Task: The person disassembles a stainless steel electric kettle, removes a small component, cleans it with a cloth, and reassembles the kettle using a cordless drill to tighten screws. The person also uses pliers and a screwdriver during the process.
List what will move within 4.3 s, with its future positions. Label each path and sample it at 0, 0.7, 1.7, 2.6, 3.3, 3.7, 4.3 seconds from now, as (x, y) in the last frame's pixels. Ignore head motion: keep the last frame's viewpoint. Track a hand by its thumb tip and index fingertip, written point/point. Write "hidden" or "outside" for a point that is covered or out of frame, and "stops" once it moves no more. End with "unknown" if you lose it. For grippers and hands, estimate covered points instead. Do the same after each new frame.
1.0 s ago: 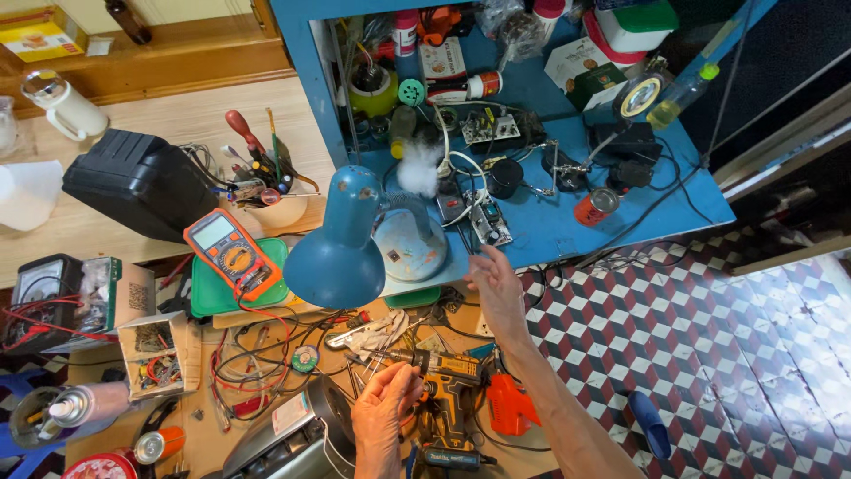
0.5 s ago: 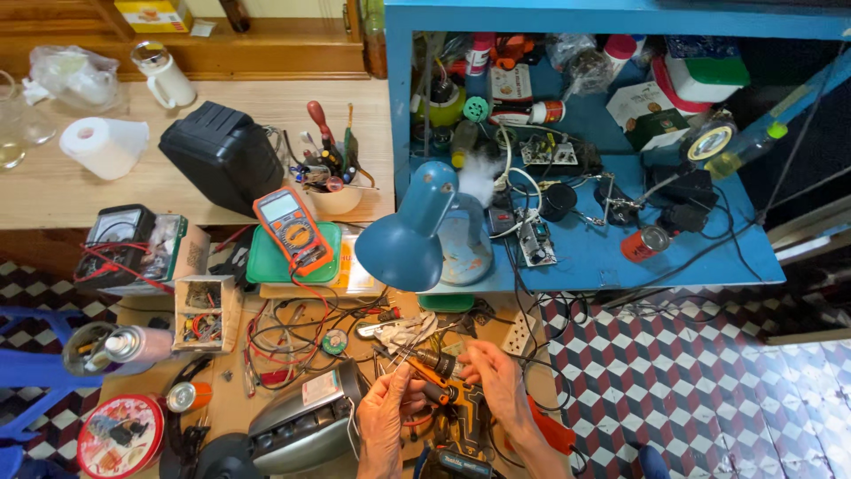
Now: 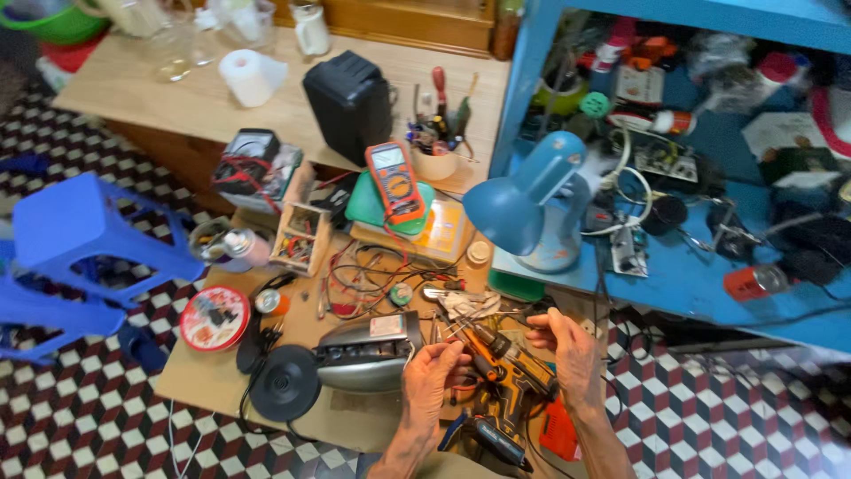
thin white wire with small metal component: (432, 345) (445, 328) hidden hidden (402, 313) (425, 350) (421, 380)
left hand: (453, 349)/(454, 348) (439, 333)/(449, 339) (426, 285)/(430, 287) (410, 289)/(419, 294) (401, 314)/(410, 314) (425, 363)/(430, 362) (429, 407)/(449, 418)
right hand: (553, 314)/(530, 323) (652, 225)/(654, 212) (572, 173)/(582, 144) (618, 103)/(631, 105) (682, 268)/(688, 260) (568, 368)/(560, 361) (443, 438)/(440, 427)

